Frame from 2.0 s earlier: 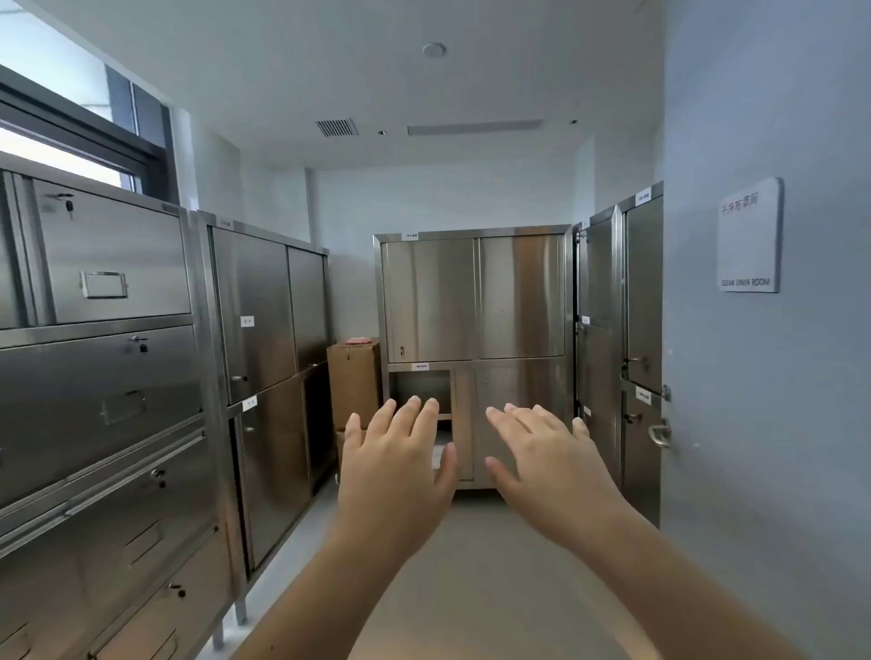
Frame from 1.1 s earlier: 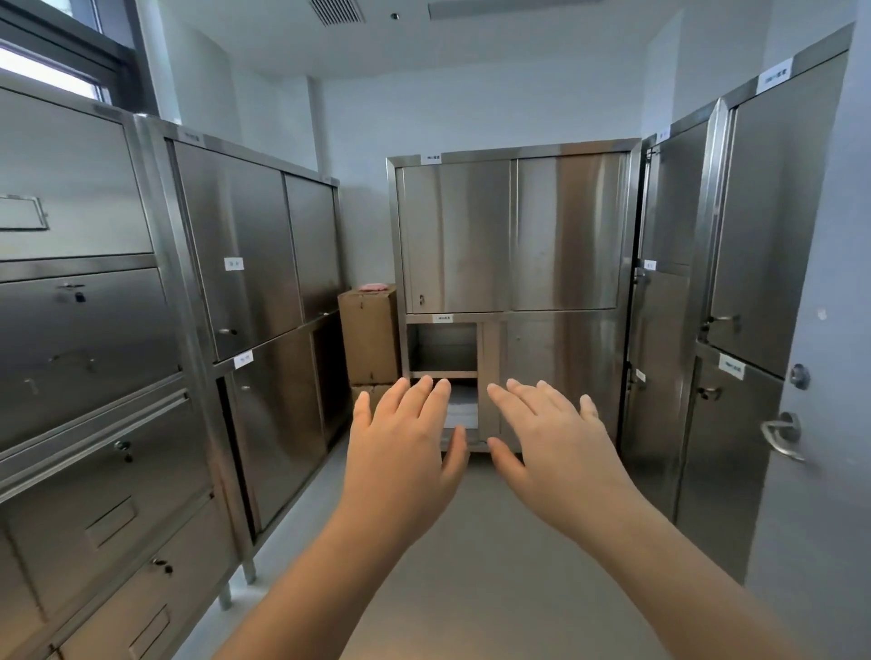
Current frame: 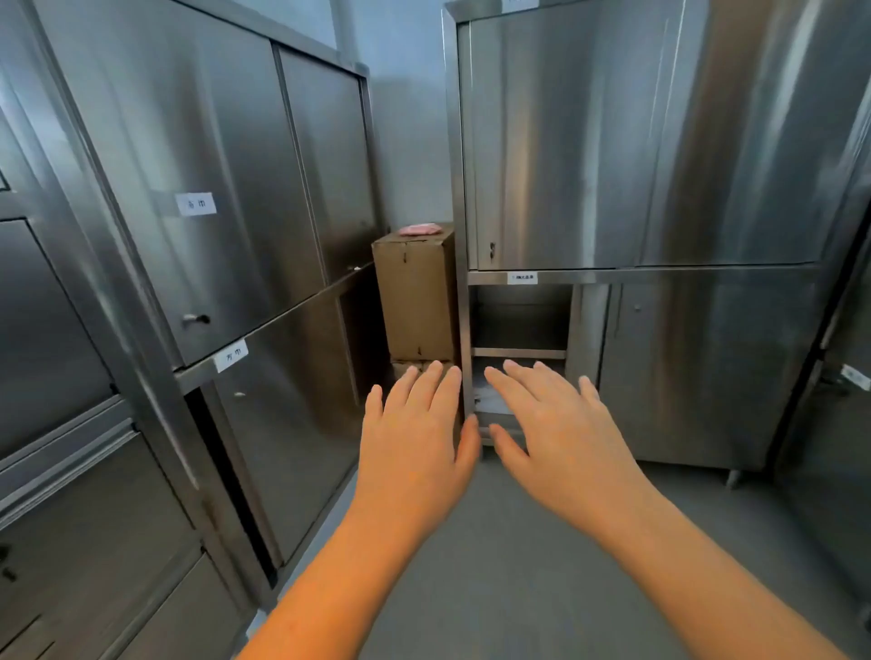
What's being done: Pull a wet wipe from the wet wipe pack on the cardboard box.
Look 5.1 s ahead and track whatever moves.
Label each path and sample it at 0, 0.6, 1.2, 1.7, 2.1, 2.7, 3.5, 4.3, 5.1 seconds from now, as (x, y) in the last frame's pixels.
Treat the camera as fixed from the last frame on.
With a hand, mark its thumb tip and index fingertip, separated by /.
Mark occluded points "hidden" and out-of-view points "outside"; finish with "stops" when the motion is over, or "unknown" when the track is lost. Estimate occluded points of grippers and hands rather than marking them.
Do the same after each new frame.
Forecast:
left hand: (467, 413)/(451, 382) (499, 286)/(486, 280) (412, 256)/(406, 247) (404, 240)/(400, 230) (410, 223)/(406, 213) (403, 222)/(402, 214) (410, 226)/(412, 221) (408, 231)/(409, 233) (411, 227)/(416, 223)
right hand: (498, 459)/(496, 392) (512, 315)/(510, 284) (419, 254)/(418, 237) (406, 239)/(406, 225) (413, 234)/(414, 223) (405, 224)/(407, 216) (411, 226)/(413, 220) (414, 232)/(416, 231) (419, 226)/(416, 227)

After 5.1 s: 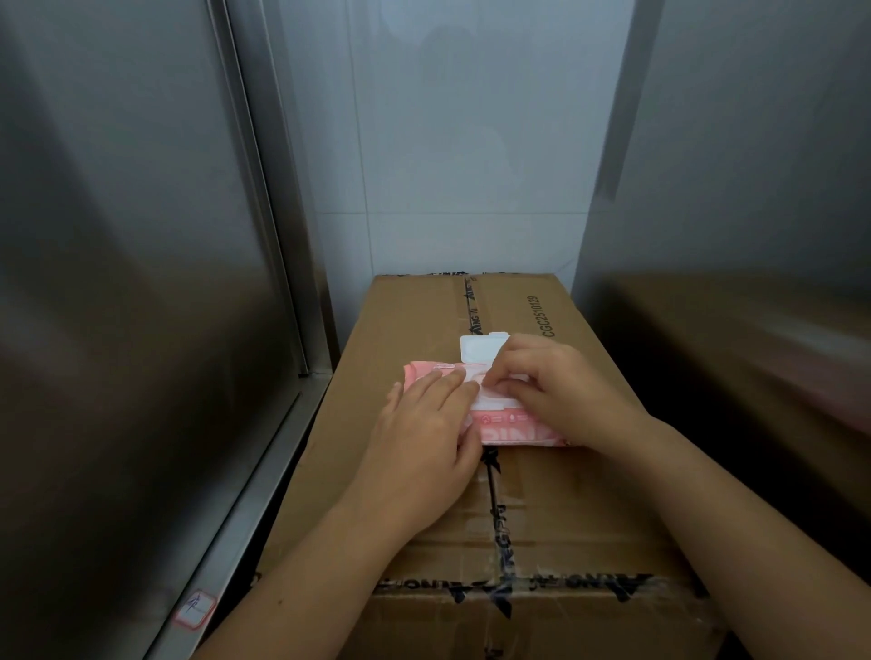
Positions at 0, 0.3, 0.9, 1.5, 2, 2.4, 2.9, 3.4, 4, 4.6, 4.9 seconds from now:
left hand: (477, 411)/(482, 366) (473, 426)/(473, 409) (472, 427)/(473, 413) (480, 414)/(482, 391) (482, 408)/(489, 362) (483, 407)/(491, 365) (476, 430)/(476, 411) (482, 411)/(489, 369) (477, 425)/(479, 402) (468, 418)/(470, 402) (492, 421)/(494, 393)
right hand: (496, 379)/(483, 381) (503, 375)/(492, 382) (568, 359)/(546, 366) (529, 378)/(534, 378) (534, 375)/(518, 373) (518, 377)/(507, 379) (513, 377)/(511, 385) (515, 378)/(504, 383) (514, 370)/(508, 374) (495, 367)/(483, 364) (503, 347)/(490, 355)

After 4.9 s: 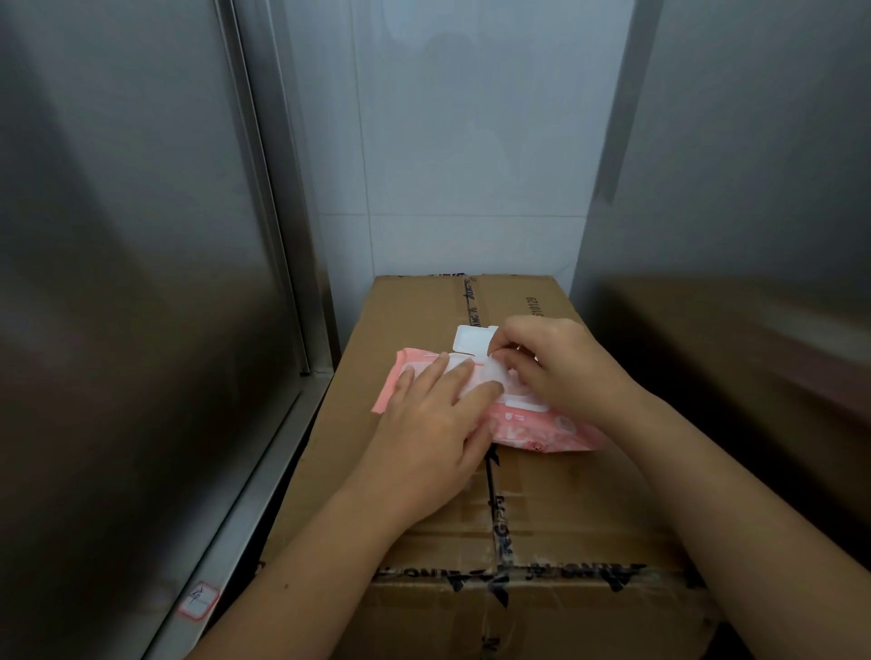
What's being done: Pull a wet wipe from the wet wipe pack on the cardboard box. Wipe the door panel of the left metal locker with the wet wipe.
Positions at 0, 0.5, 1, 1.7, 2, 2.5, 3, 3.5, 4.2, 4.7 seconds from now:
white wet wipe: (495, 365) (495, 362) (488, 360) (490, 357) (493, 355) (506, 270) (520, 311) (506, 280) (340, 440) hidden
left hand: (490, 416)/(493, 390) (502, 432)/(490, 401) (504, 439)/(484, 409) (530, 441)/(519, 377) (533, 443)/(519, 380) (545, 454)/(519, 381) (521, 424)/(493, 384) (443, 329)/(442, 289) (266, 487)/(264, 399) unknown
right hand: (502, 346)/(489, 353) (504, 332)/(495, 339) (501, 327)/(492, 334) (515, 336)/(497, 322) (516, 320)/(501, 299) (547, 234)/(532, 216) (541, 265)/(509, 272) (537, 232)/(498, 234) (369, 361)/(306, 380) unknown

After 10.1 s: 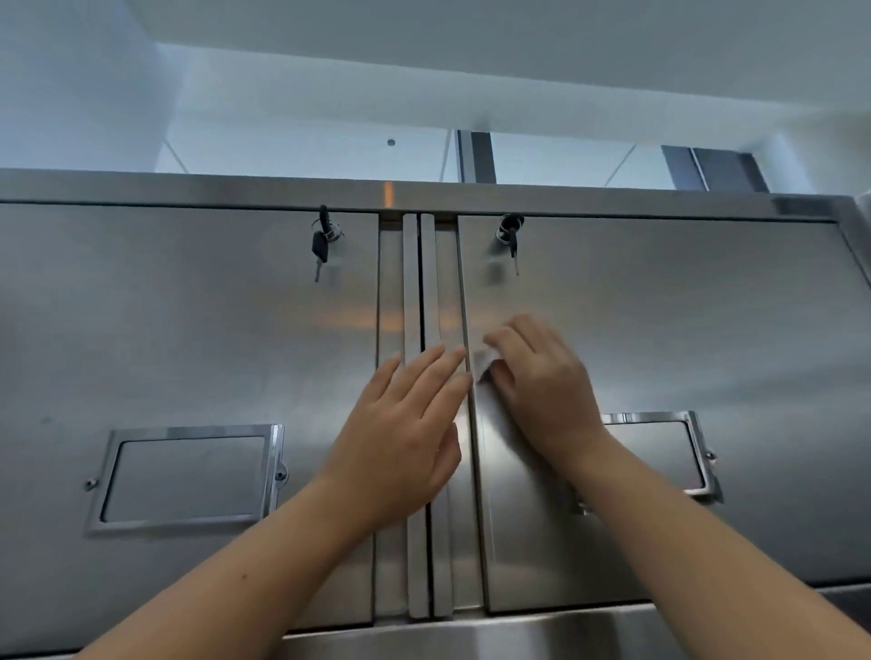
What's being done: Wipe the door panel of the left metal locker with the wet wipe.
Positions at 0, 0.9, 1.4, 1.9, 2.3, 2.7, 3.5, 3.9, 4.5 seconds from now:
white wet wipe: (487, 359) (496, 343) (489, 311) (468, 248) (468, 223) (471, 237) (468, 230) stops
left hand: (449, 420)/(459, 375) (425, 436)/(436, 378) (419, 371)/(424, 323) (415, 366)/(417, 309) (415, 366)/(418, 310) (415, 367)/(417, 311) (417, 366)/(419, 310) (418, 360)/(419, 308) (415, 367)/(419, 308)
right hand: (500, 347)/(495, 344) (480, 422)/(469, 349) (486, 383)/(463, 317) (427, 310)/(434, 256) (430, 259)/(433, 225) (425, 287)/(437, 243) (419, 290)/(440, 236) (425, 276)/(439, 228) (423, 279)/(442, 229)

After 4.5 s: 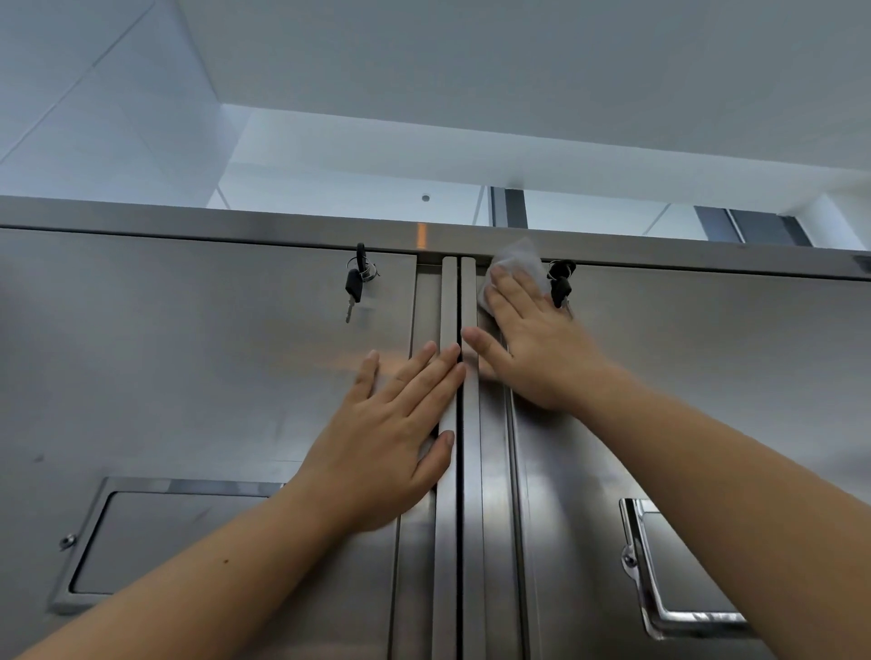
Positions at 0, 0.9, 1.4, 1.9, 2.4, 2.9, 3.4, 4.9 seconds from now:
white wet wipe: (514, 271) (518, 294) (485, 265) (491, 272) (500, 308) (502, 330) (506, 363) (519, 615)
left hand: (449, 424)/(456, 357) (447, 426)/(456, 359) (448, 427)/(456, 358) (444, 424)/(454, 359) (441, 421)/(451, 361) (445, 424)/(455, 363) (444, 446)/(454, 382) (438, 614)/(457, 520)
right hand: (462, 324)/(483, 273) (471, 345)/(497, 287) (437, 313)/(456, 261) (448, 324)/(462, 272) (478, 378)/(471, 303) (472, 411)/(472, 332) (474, 447)/(476, 367) outside/(487, 633)

